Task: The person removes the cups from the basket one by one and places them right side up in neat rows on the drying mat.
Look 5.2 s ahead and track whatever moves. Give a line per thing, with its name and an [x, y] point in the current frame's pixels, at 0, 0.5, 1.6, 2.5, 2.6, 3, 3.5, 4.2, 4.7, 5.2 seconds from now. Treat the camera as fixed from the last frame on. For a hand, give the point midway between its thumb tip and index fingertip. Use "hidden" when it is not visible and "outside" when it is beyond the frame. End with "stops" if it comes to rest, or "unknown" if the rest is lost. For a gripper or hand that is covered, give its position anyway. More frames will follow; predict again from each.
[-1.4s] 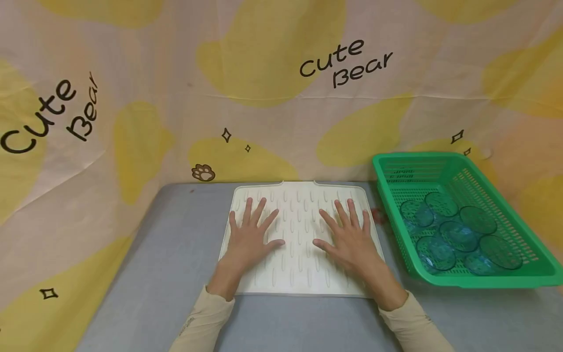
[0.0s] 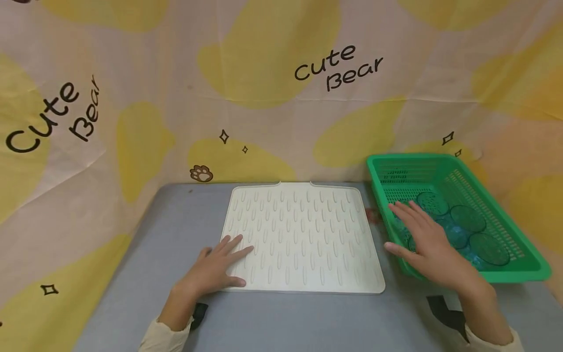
clear blue cup: [425, 251] [425, 251] [423, 246] [429, 233] [432, 231] [424, 230] [409, 227] [403, 228] [380, 230] [339, 228]
right hand: [385, 226] [415, 240] [412, 245] [421, 228] [423, 225] [420, 221] [405, 222] [399, 225] [373, 229] [332, 228]

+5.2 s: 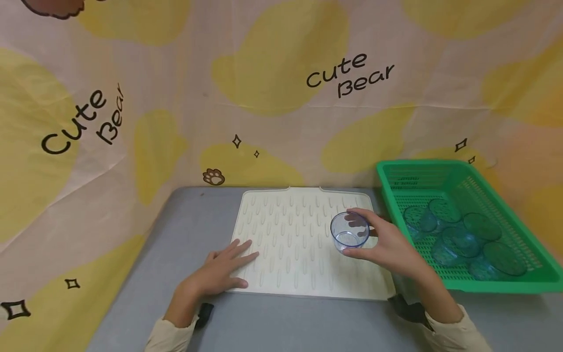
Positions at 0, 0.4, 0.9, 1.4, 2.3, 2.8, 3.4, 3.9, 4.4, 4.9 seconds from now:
clear blue cup: [349, 232] [335, 228] [305, 216] [292, 209] [284, 208] stops
right hand: [342, 231] [327, 228] [299, 217] [286, 209] [280, 205] [286, 204] [304, 214] [373, 228] [448, 229] [454, 240]

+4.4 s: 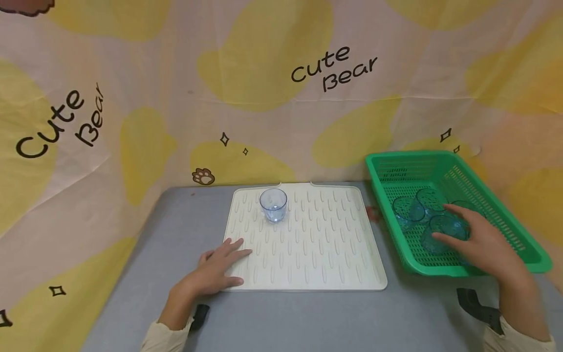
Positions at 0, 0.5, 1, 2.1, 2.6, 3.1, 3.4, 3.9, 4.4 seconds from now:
clear blue cup: [445, 233] [445, 234] [443, 235] [444, 222] [442, 220] [444, 219] [444, 218] [441, 218] [432, 218]
right hand: [435, 218] [442, 229] [443, 234] [442, 216] [439, 215] [439, 214] [440, 214] [436, 214] [428, 218]

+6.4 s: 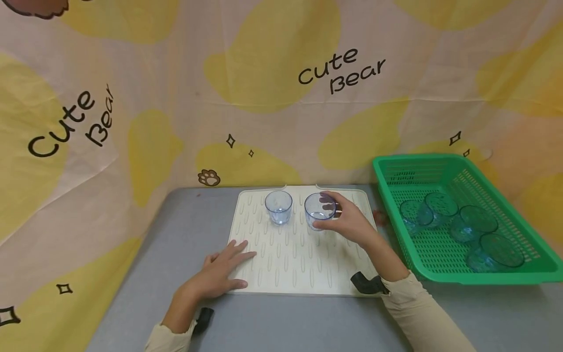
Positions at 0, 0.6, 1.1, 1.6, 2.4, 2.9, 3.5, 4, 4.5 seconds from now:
clear blue cup: [320, 210] [310, 207] stops
clear blue cup: [496, 253] [496, 253] [496, 253] [496, 253] [496, 253] [496, 253] [496, 253] [488, 248] [473, 246]
right hand: [314, 209] [307, 204] [305, 204] [316, 206] [366, 217] [436, 217] [488, 224] [490, 234] [478, 243]

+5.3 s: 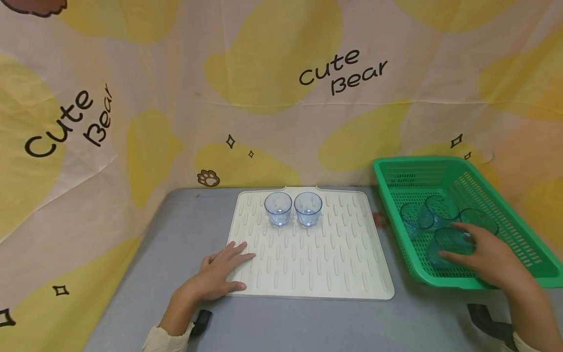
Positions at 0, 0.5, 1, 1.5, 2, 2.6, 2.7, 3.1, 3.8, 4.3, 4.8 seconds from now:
clear blue cup: [451, 247] [449, 246] [449, 245] [455, 235] [457, 230] [455, 227] [454, 227] [449, 227] [431, 229] [408, 233] [379, 235]
right hand: [446, 238] [447, 240] [447, 240] [448, 230] [449, 224] [450, 222] [448, 222] [442, 223] [424, 229] [402, 232] [369, 233]

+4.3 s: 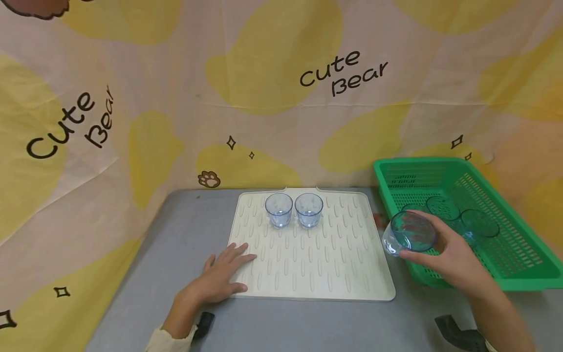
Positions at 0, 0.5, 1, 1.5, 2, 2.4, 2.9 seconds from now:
clear blue cup: [409, 234] [380, 236] [356, 224] [349, 217] [346, 207] [344, 209] hidden
right hand: [403, 233] [370, 234] [348, 221] [342, 213] [340, 202] [337, 204] unknown

